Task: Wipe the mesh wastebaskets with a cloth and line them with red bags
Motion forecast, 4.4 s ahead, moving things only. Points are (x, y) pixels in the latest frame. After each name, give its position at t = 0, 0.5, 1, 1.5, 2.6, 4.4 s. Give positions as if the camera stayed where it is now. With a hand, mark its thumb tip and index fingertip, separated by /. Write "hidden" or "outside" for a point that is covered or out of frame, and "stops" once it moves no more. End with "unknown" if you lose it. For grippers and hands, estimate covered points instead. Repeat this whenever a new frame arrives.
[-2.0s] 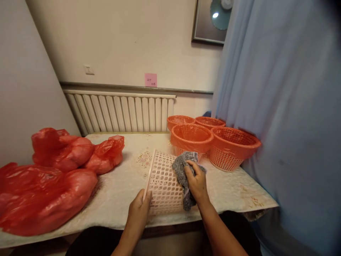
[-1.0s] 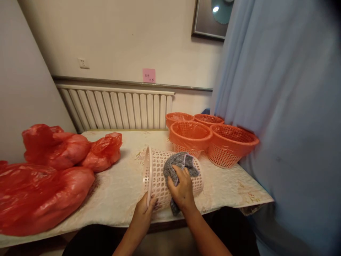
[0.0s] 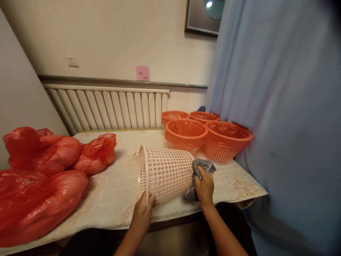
gray cloth with purple trim: (198, 176) (159, 174) (196, 171) (158, 178) (192, 171) (199, 171)
left hand: (155, 195)/(156, 195) (153, 196)/(154, 190) (154, 200)/(155, 198) (152, 204)/(155, 195) (155, 198)/(157, 189) (161, 198)/(158, 195)
right hand: (198, 175)/(197, 166) (152, 197)/(145, 183) (197, 171)/(195, 162) (153, 201)/(145, 187) (194, 167)/(190, 158) (198, 158)/(197, 154)

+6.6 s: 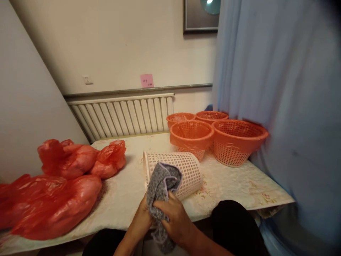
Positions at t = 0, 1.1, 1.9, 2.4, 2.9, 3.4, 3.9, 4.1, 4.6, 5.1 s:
pale pink mesh wastebasket: (172, 178) (171, 188) (167, 182) (164, 183) (168, 182) (170, 185) (166, 183) (165, 182) (166, 180) (163, 181)
gray cloth with purple trim: (161, 191) (152, 177) (171, 187) (186, 175) (169, 190) (157, 174) (177, 178) (202, 181) (162, 179) (194, 185)
left hand: (162, 201)/(163, 188) (155, 203)/(155, 185) (158, 205)/(161, 189) (160, 208)/(165, 198) (163, 216)/(168, 209) (164, 225)/(170, 214) (158, 203)/(160, 188) (160, 202)/(162, 187) (158, 203)/(160, 190) (161, 213)/(166, 203)
right hand: (164, 215)/(151, 206) (147, 194)/(140, 179) (172, 205)/(162, 189) (189, 170)/(183, 162) (168, 207)/(161, 193) (152, 181)/(146, 172) (181, 176)/(174, 166) (204, 175)/(201, 165) (163, 198)/(153, 186) (195, 187)/(192, 175)

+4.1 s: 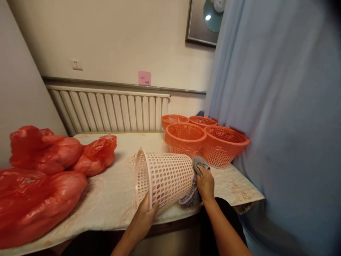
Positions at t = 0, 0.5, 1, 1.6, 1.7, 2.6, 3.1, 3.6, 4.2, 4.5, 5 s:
gray cloth with purple trim: (196, 180) (162, 176) (189, 183) (158, 176) (157, 171) (188, 181) (165, 172) (186, 182) (155, 172) (155, 176) (184, 174)
left hand: (158, 198)/(159, 184) (156, 200)/(157, 187) (158, 210)/(161, 200) (157, 219)/(163, 208) (157, 222)/(163, 210) (158, 202)/(160, 188) (157, 206)/(159, 197) (157, 211)/(161, 203) (156, 216)/(161, 213) (155, 205)/(156, 188) (154, 202)/(156, 186)
right hand: (198, 174)/(196, 165) (162, 193)/(153, 182) (190, 184)/(187, 174) (156, 190)/(147, 177) (154, 183)/(146, 170) (188, 183)/(186, 173) (166, 175)/(158, 163) (186, 185)/(183, 175) (151, 186)/(143, 173) (152, 191)/(143, 176) (187, 169)/(183, 160)

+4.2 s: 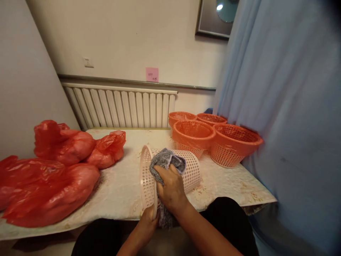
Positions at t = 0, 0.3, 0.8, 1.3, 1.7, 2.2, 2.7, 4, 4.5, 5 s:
gray cloth with purple trim: (165, 168) (165, 172) (193, 172) (169, 180) (166, 166) (168, 171) (168, 177) (190, 171) (174, 186) (165, 166)
left hand: (165, 210)/(170, 208) (165, 200)/(165, 183) (163, 196)/(165, 182) (164, 199)/(167, 184) (165, 204)/(169, 194) (167, 197)/(165, 181) (166, 200)/(167, 187) (166, 204)/(171, 195) (167, 204)/(173, 199) (166, 209)/(173, 205)
right hand: (161, 181)/(153, 168) (162, 186)/(153, 171) (195, 166)/(191, 157) (168, 200)/(160, 184) (162, 178)/(154, 163) (168, 192)/(159, 174) (168, 198)/(159, 180) (193, 170)/(190, 160) (175, 201)/(171, 186) (162, 176)/(153, 162)

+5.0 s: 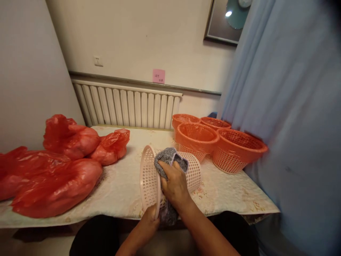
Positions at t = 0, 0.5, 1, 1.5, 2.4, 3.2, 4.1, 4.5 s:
pale pink mesh wastebasket: (168, 179) (169, 177) (169, 175) (169, 174) (163, 177) (163, 177) (159, 171) (156, 170)
gray cloth with purple trim: (168, 166) (171, 169) (197, 181) (178, 184) (169, 179) (170, 179) (166, 173) (162, 170)
right hand: (165, 176)/(158, 162) (173, 180)/(164, 166) (204, 174)/(202, 165) (178, 196)/(174, 181) (167, 197)/(161, 182) (167, 196)/(162, 184) (163, 189)/(159, 178) (158, 185)/(157, 175)

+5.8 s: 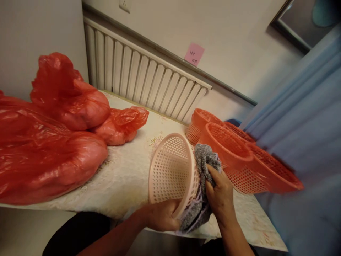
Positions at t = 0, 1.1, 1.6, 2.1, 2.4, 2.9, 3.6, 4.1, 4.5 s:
gray cloth with purple trim: (204, 178) (205, 170) (222, 183) (208, 178) (206, 175) (207, 177) (207, 177) (206, 177) (205, 176)
right hand: (208, 177)/(203, 163) (199, 182)/(197, 166) (222, 186)/(222, 176) (204, 192)/(201, 176) (200, 187)/(198, 172) (200, 190)/(199, 176) (198, 191)/(198, 177) stops

